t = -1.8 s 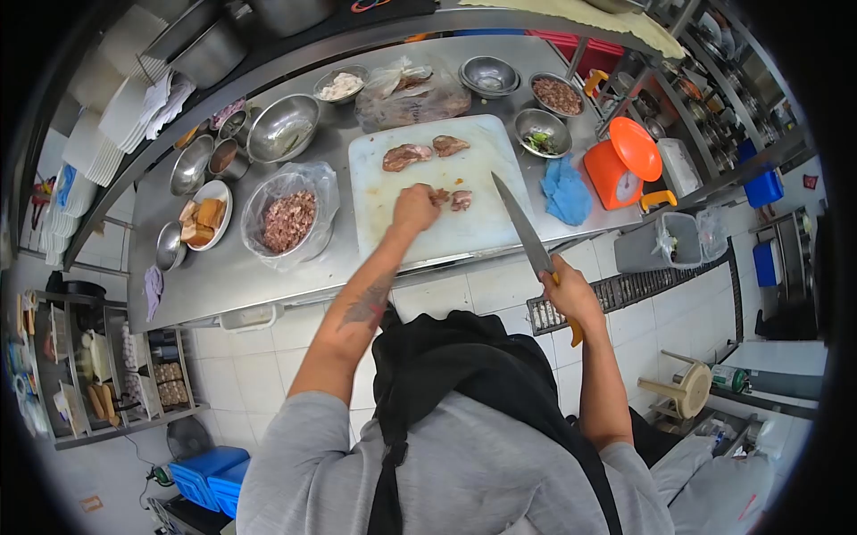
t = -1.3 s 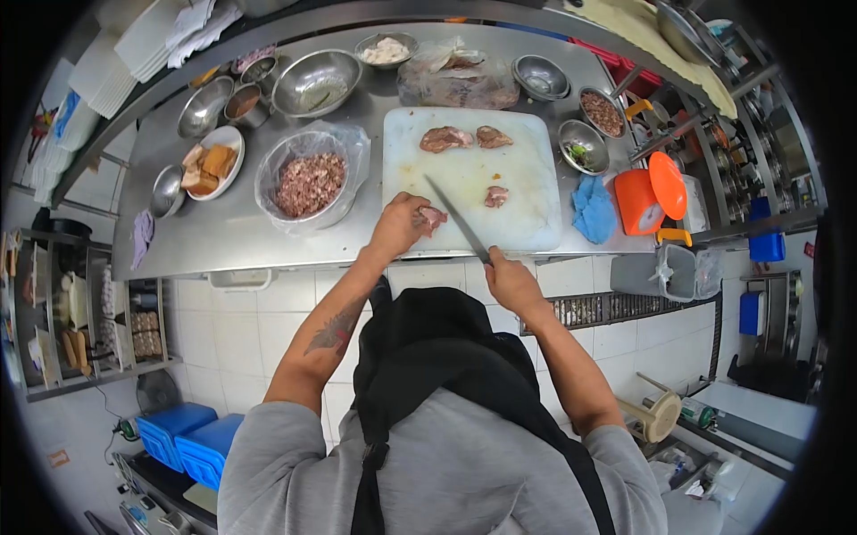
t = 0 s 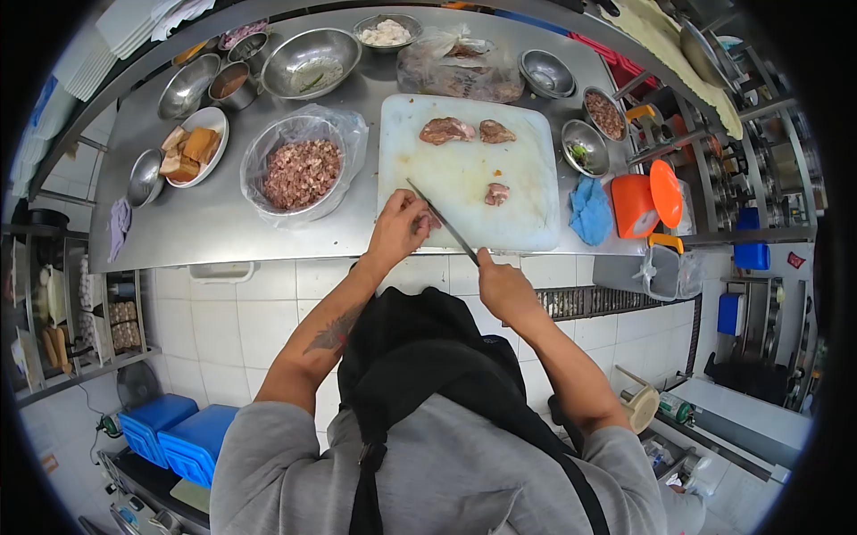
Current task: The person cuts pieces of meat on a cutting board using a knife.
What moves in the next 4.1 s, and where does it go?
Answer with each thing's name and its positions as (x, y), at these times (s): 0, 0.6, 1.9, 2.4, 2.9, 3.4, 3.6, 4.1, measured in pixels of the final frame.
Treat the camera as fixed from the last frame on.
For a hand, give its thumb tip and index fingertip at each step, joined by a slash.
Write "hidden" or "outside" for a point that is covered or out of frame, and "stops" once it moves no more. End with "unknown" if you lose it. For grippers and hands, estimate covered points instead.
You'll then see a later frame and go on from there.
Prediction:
large knife with yellow handle: (463, 245) (458, 240) (441, 227) (499, 239) (503, 258) (489, 243) (494, 247) (467, 231)
small chunk of meat: (427, 222) (423, 222) (426, 220) (437, 224) (431, 211) (442, 198) (421, 204) (431, 213)
left hand: (425, 222)/(425, 213) (422, 220)/(422, 210) (417, 234)/(419, 225) (418, 229)/(450, 218) (426, 222)/(428, 196) (449, 203)/(449, 195) (422, 200)/(422, 184) (438, 215)/(436, 209)
right hand: (489, 275)/(485, 257) (482, 268)/(478, 248) (463, 247)/(463, 240) (505, 249)/(504, 243) (508, 274)/(509, 264) (497, 263)/(499, 245) (500, 268)/(501, 250) (484, 267)/(484, 249)

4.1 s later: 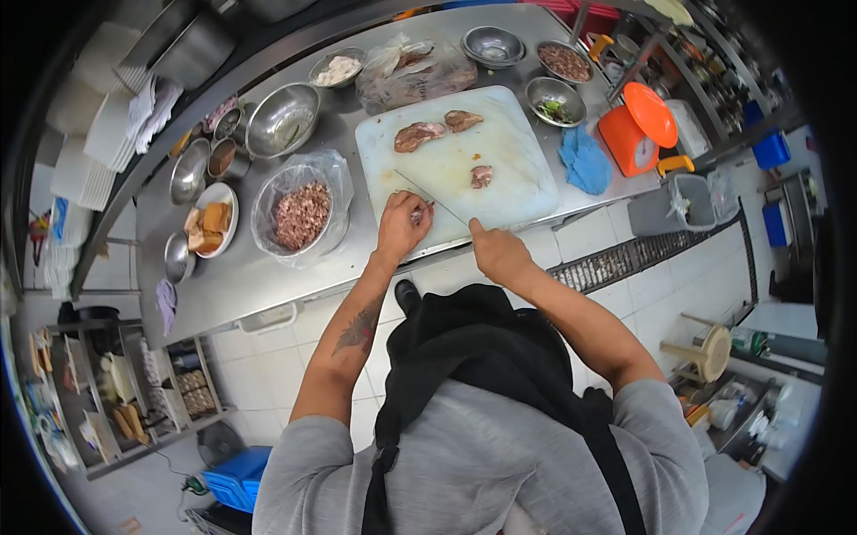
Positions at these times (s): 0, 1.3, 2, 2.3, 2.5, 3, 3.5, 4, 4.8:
large knife with yellow handle: (458, 219) (463, 242) (443, 229) (455, 242) (445, 233) (439, 235) (442, 241) (445, 242) (375, 252)
small chunk of meat: (420, 214) (418, 211) (414, 211) (415, 209) (415, 209) (415, 209) (415, 209) (416, 208) (302, 205)
left hand: (428, 214)/(424, 209) (416, 218)/(415, 212) (413, 224)/(412, 214) (411, 223)/(410, 215) (413, 226)/(409, 219) (410, 229)/(407, 224) (407, 233)/(405, 228) (404, 232)/(401, 226) (275, 193)/(271, 178)
right hand: (484, 248)/(480, 231) (489, 267)/(489, 254) (468, 247)/(470, 237) (483, 267)/(486, 259) (469, 251)/(471, 242) (467, 257)/(469, 248) (470, 260)/(470, 251) (467, 256)/(468, 248) (407, 265)/(405, 256)

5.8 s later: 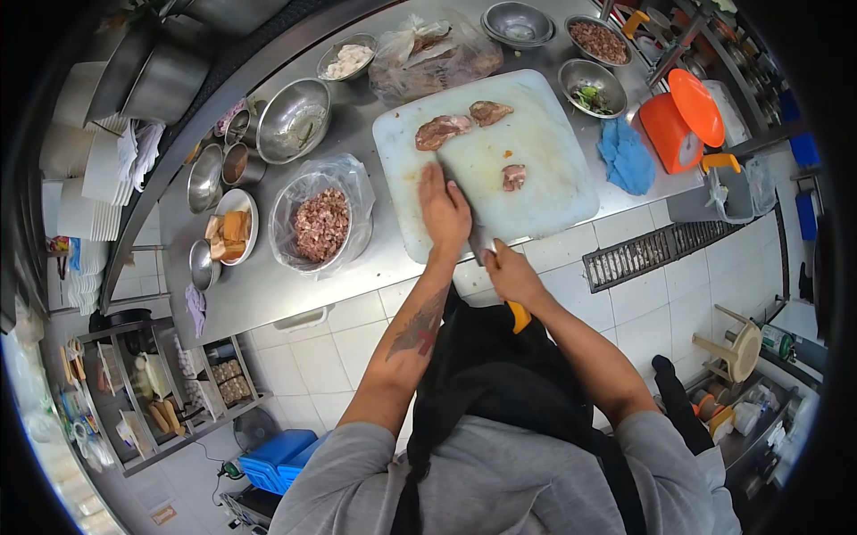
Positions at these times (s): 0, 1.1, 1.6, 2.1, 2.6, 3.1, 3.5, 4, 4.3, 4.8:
large knife with yellow handle: (479, 243) (595, 245) (569, 252) (505, 244) (493, 241) (490, 238) (492, 241) (488, 240) (502, 254) (490, 235)
small pinkish chunk of meat: (513, 177) (513, 177) (465, 188) (451, 223) (454, 223) (452, 227) (453, 229) (453, 225) stops
left hand: (451, 184)/(433, 166) (435, 187)/(432, 172) (469, 195)/(471, 183) (450, 230)/(455, 224) (456, 228)/(456, 223) (453, 227)/(453, 223) (453, 229)/(449, 224) (451, 231)/(450, 226) (451, 232)/(449, 228) (420, 206)/(422, 201)
right hand: (487, 252)/(494, 257) (599, 264)/(604, 261) (575, 276)/(581, 271) (532, 272)/(527, 246) (521, 274)/(518, 255) (519, 266)/(515, 250) (524, 266)/(521, 249) (520, 256)/(518, 247) (533, 273)/(533, 262) (494, 244)/(494, 244)

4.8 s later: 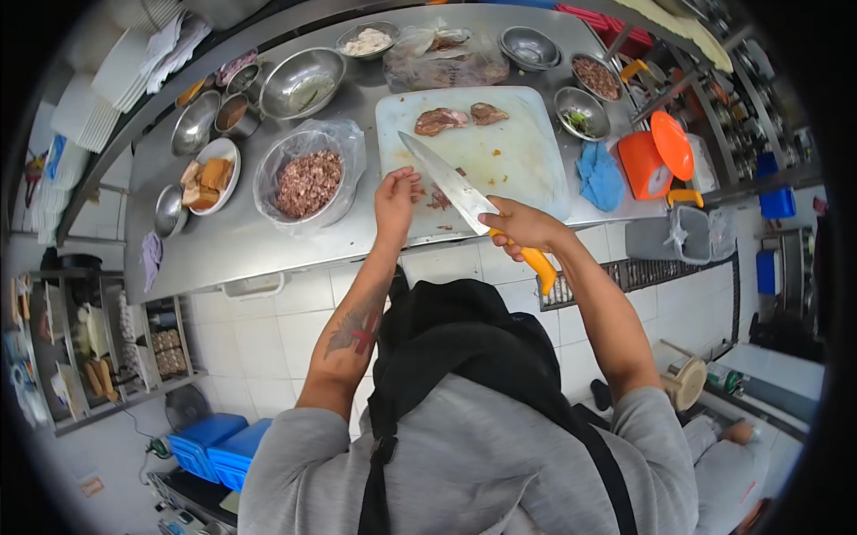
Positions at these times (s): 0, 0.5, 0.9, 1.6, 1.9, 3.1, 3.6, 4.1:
large knife with yellow handle: (477, 211) (528, 220) (521, 236) (485, 228) (485, 226) (474, 239) (473, 240) (466, 237)
small pinkish chunk of meat: (439, 198) (442, 197) (445, 209) (427, 200) (427, 203) (422, 204) stops
left hand: (412, 179)/(415, 175) (434, 222)/(437, 214) (446, 228)/(456, 214) (431, 212)/(420, 182) (440, 215)/(431, 190) (424, 210)/(425, 203) (422, 213)/(423, 204) (419, 215)/(418, 208)
right hand: (480, 219)/(478, 222) (528, 229)/(530, 232) (526, 246)/(530, 245) (497, 242)/(502, 237) (500, 240)/(505, 235) (499, 267)/(499, 257) (503, 268)/(502, 256) (495, 263)/(494, 246)

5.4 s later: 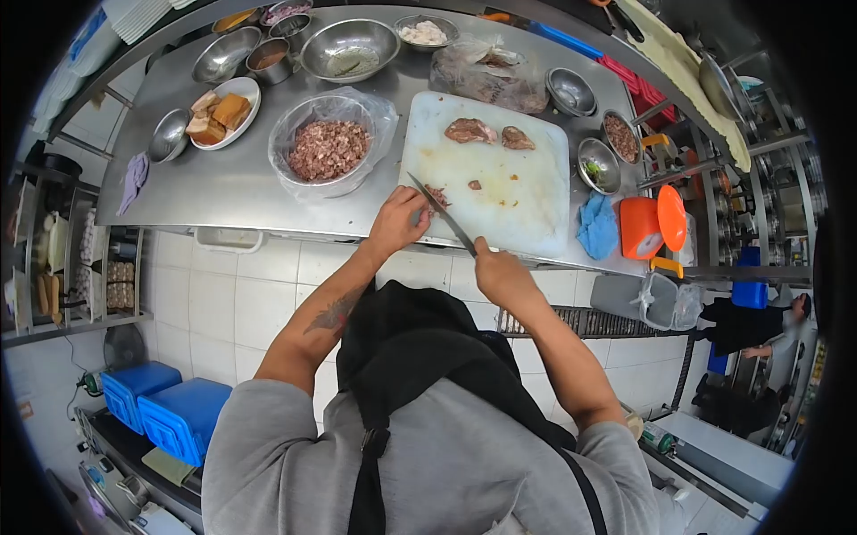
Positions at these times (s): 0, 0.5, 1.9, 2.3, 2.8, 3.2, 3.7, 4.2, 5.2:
large knife with yellow handle: (461, 235) (495, 247) (540, 254) (501, 257) (492, 247) (491, 248) (484, 253) (516, 248) (530, 241)
tiny brown bit of meat: (474, 185) (474, 185) (479, 186) (450, 203) (446, 204) (445, 205) (445, 206) (453, 200) (472, 198)
left hand: (423, 212)/(423, 207) (420, 191)/(417, 169) (472, 184)/(477, 176) (449, 211)/(459, 206) (448, 206)/(451, 203) (447, 209)/(450, 205) (448, 208)/(449, 204) (450, 168)/(460, 166) (479, 199)/(477, 190)
right hand: (484, 264)/(482, 249) (503, 261)/(503, 256) (541, 272)/(547, 264) (506, 280)/(512, 273) (508, 275)/(509, 263) (508, 279)/(508, 269) (500, 280)/(501, 271) (517, 260)/(510, 259) (531, 261)/(536, 261)

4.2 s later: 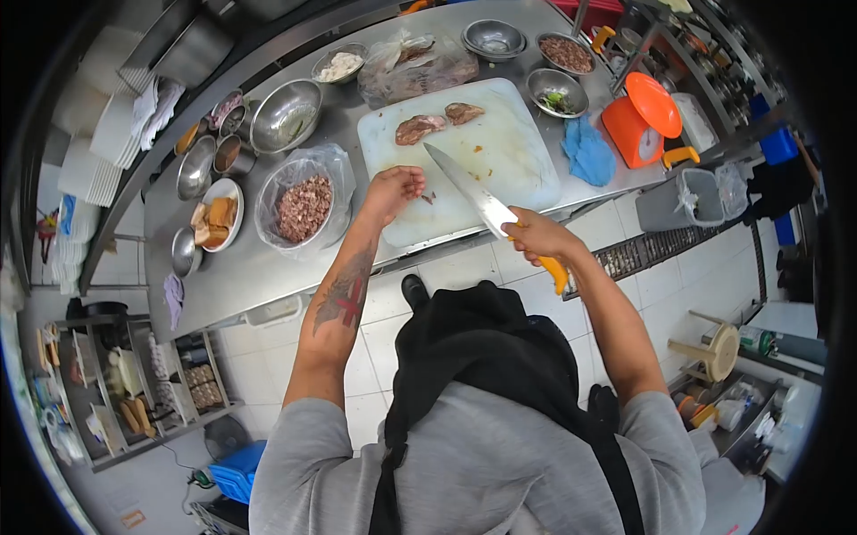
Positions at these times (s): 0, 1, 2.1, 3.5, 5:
large knife with yellow handle: (497, 215) (507, 202) (477, 223) (470, 228) (335, 189)
left hand: (408, 173)/(418, 166) (447, 186)/(442, 179) (428, 201)/(427, 196) (425, 205)/(426, 200) (278, 214)/(280, 207)
right hand: (501, 227)/(498, 229) (517, 221)/(524, 218) (500, 255)/(496, 226) (496, 251)/(495, 242) (357, 200)/(365, 196)

